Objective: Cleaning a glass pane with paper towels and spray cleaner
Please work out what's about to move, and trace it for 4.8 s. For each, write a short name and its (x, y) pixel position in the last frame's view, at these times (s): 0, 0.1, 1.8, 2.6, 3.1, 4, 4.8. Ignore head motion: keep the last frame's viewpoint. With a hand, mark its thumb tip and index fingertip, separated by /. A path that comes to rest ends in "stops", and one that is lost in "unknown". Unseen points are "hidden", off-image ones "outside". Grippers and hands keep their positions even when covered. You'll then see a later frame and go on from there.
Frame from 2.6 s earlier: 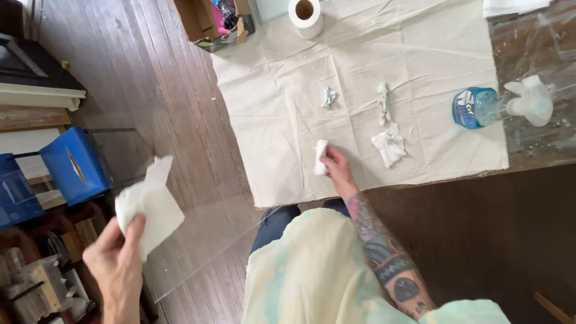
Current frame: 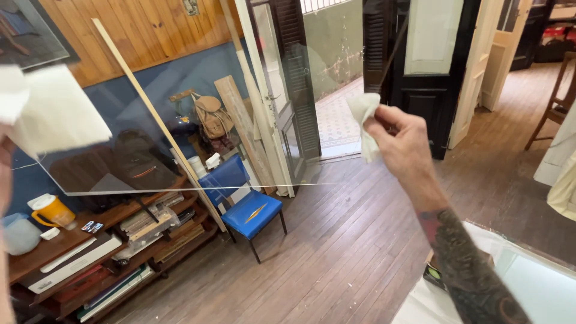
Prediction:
clear glass pane: (203, 95) (198, 98) (294, 121) (263, 122) (287, 147) (323, 162) (359, 190)
folded paper towel with torn edge: (49, 110) (50, 129) (301, 237) (311, 233) (284, 254) (225, 239) (232, 215)
small crumpled paper towel: (365, 121) (364, 110) hidden hidden hidden (490, 107) (520, 194)
left hand: (2, 131)/(17, 140) (16, 139)/(13, 132) (295, 242)/(297, 234) (306, 238)/(306, 228) (279, 258)/(278, 248) (218, 242)/(213, 226) (230, 214)/(243, 211)
right hand: (365, 125)/(364, 105) (361, 112)/(359, 94) outside unknown

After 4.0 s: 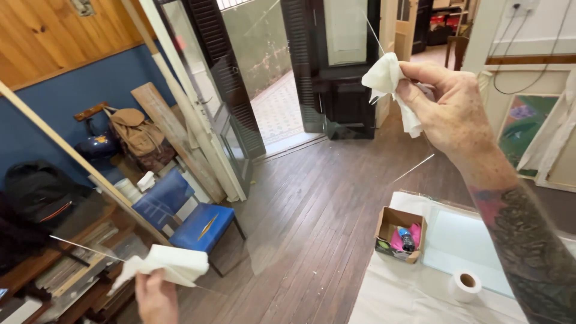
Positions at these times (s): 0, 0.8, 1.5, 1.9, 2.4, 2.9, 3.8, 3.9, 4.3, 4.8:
clear glass pane: (256, 162) (297, 183) (288, 210) (327, 286) outside (405, 316) (389, 298) stops
folded paper towel with torn edge: (167, 265) (162, 242) (200, 207) (318, 237) (399, 303) (405, 305) (399, 298) (402, 298) stops
small crumpled paper towel: (392, 88) (432, 158) (381, 237) outside outside outside outside outside outside outside
left hand: (159, 271)/(149, 255) (158, 241)/(175, 233) (190, 204)/(198, 208) (304, 230)/(301, 237) (389, 305)/(377, 298) (391, 297)/(382, 300) (389, 295)/(380, 296) (389, 296)/(381, 294) (394, 296)/(386, 295) (396, 295)/(387, 296)
right hand: (393, 84)/(392, 64) (431, 159)/(433, 140) (383, 239)/(384, 226) outside outside outside outside outside outside outside

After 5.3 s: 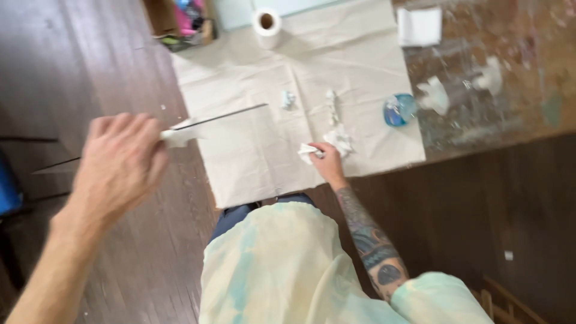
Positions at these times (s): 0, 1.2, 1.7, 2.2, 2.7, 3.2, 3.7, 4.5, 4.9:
clear glass pane: (189, 148) (205, 161) (208, 149) (211, 137) (174, 134) (177, 138) (171, 141) (172, 142) (173, 149)
folded paper towel with torn edge: (180, 135) (174, 145) (178, 143) (181, 142) (186, 128) (186, 137) (186, 134) (190, 141) (191, 141)
neatly folded white paper towel: (419, 27) (419, 27) (418, 24) (343, 45) (269, 130) (265, 124) (256, 119) (254, 120) (338, 18)
left hand: (162, 144)/(152, 148) (155, 159)/(158, 147) unknown
right hand: (310, 151)/(308, 141) (360, 69)/(365, 62) (422, 36)/(447, 34) (345, 65)/(350, 64) (309, 128)/(284, 122) (273, 128)/(272, 119) (269, 122)/(270, 114) (267, 122)/(265, 113) (331, 22)/outside

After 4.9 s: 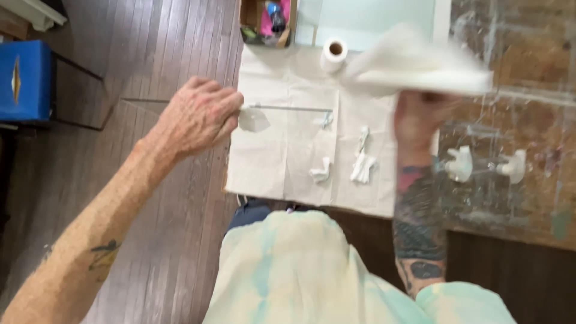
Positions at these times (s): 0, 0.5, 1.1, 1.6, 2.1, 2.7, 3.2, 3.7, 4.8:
clear glass pane: (236, 117) (241, 112) (236, 111) (234, 109) (227, 125) (227, 134) (226, 106) (228, 113) (163, 129)
folded paper towel with torn edge: (252, 117) (253, 112) (254, 111) (254, 111) (254, 110) (250, 114) (255, 111) (233, 96) (33, 126)
neatly folded white paper towel: (416, 66) (345, 123) (313, 122) (312, 124) (304, 140) (301, 138) (353, 111) (337, 183) (287, 161)
left hand: (239, 111)/(231, 116) (236, 108)/(226, 110) (237, 104)/(230, 104) (238, 106)/(232, 107) (235, 110)/(229, 109) (233, 118)/(227, 114) (240, 110)/(229, 113) (219, 94)/(194, 94) (3, 101)/(12, 100)
right hand: (404, 69)/(425, 55) (349, 127)/(341, 126) (312, 135)/(312, 125) (310, 136)/(314, 129) (305, 146)/(306, 142) (307, 146)/(310, 148) (349, 131)/(357, 121) (348, 185)/(346, 174) (290, 144)/(276, 136)

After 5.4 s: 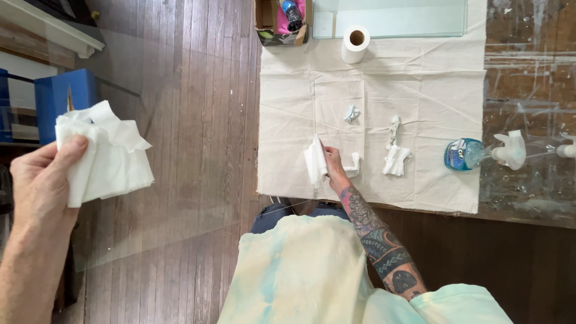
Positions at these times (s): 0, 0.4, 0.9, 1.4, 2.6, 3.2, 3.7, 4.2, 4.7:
clear glass pane: (203, 148) (207, 155) (290, 99) (165, 86) (262, 98) (238, 113) (246, 105) (237, 111) (244, 107)
folded paper towel with torn edge: (105, 155) (125, 166) (226, 146) (200, 188) (288, 149) (189, 134) (192, 114) (193, 116) (202, 117)
neatly folded white paper towel: (315, 162) (332, 147) (422, 2) outside (197, 50) (245, 90) (253, 93) (192, 113) (168, 106)
left hand: (83, 139)/(88, 136) (105, 155)/(112, 154) (208, 147)/(226, 138) (194, 202)/(196, 191) (282, 154)/(283, 152) (191, 143)/(197, 130) (191, 129)/(195, 112) (197, 126)/(194, 113) (200, 122)/(200, 120)
right hand: (321, 144)/(323, 149) (335, 136)/(325, 138) outside outside (166, 46)/(180, 33) (246, 103)/(248, 96) (252, 109)/(246, 91) (201, 114)/(194, 103) (179, 107)/(168, 102)

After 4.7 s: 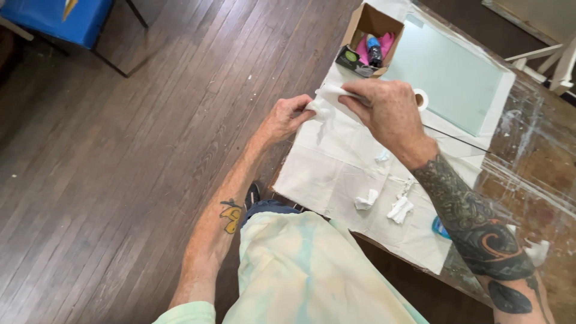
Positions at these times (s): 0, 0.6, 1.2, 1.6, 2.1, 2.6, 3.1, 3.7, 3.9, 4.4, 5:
clear glass pane: (392, 128) (393, 127) (401, 131) (405, 131) (397, 127) (401, 122) (384, 122) (380, 120) (382, 125) (358, 121) (369, 128)
folded paper towel with torn edge: (319, 110) (318, 107) (323, 106) (324, 107) (322, 106) (322, 100) (309, 110) (310, 108) (317, 108) (318, 108) (302, 78)
neatly folded white paper towel: (335, 95) (343, 96) (458, 49) (402, 104) (406, 112) (356, 92) (344, 93) (332, 90) (389, 115) (472, 175) (425, 150)
left hand: (313, 113)/(314, 112) (314, 114)/(314, 113) (315, 112)/(316, 114) (317, 112)/(317, 114) (316, 114)/(317, 110) (311, 110)/(311, 108) (300, 112)/(301, 109) (306, 111)/(308, 106) (309, 113)/(309, 107) (310, 114)/(311, 107) (292, 85)/(296, 75)
right hand: (345, 100)/(340, 92) (352, 105)/(349, 96) (502, 31)/(491, 23) (411, 102)/(399, 91) (422, 121)/(413, 109) (363, 105)/(364, 97) (352, 104)/(358, 102) (342, 93)/(346, 93) (400, 125)/(404, 122) (472, 178)/(470, 175) (425, 159)/(427, 148)

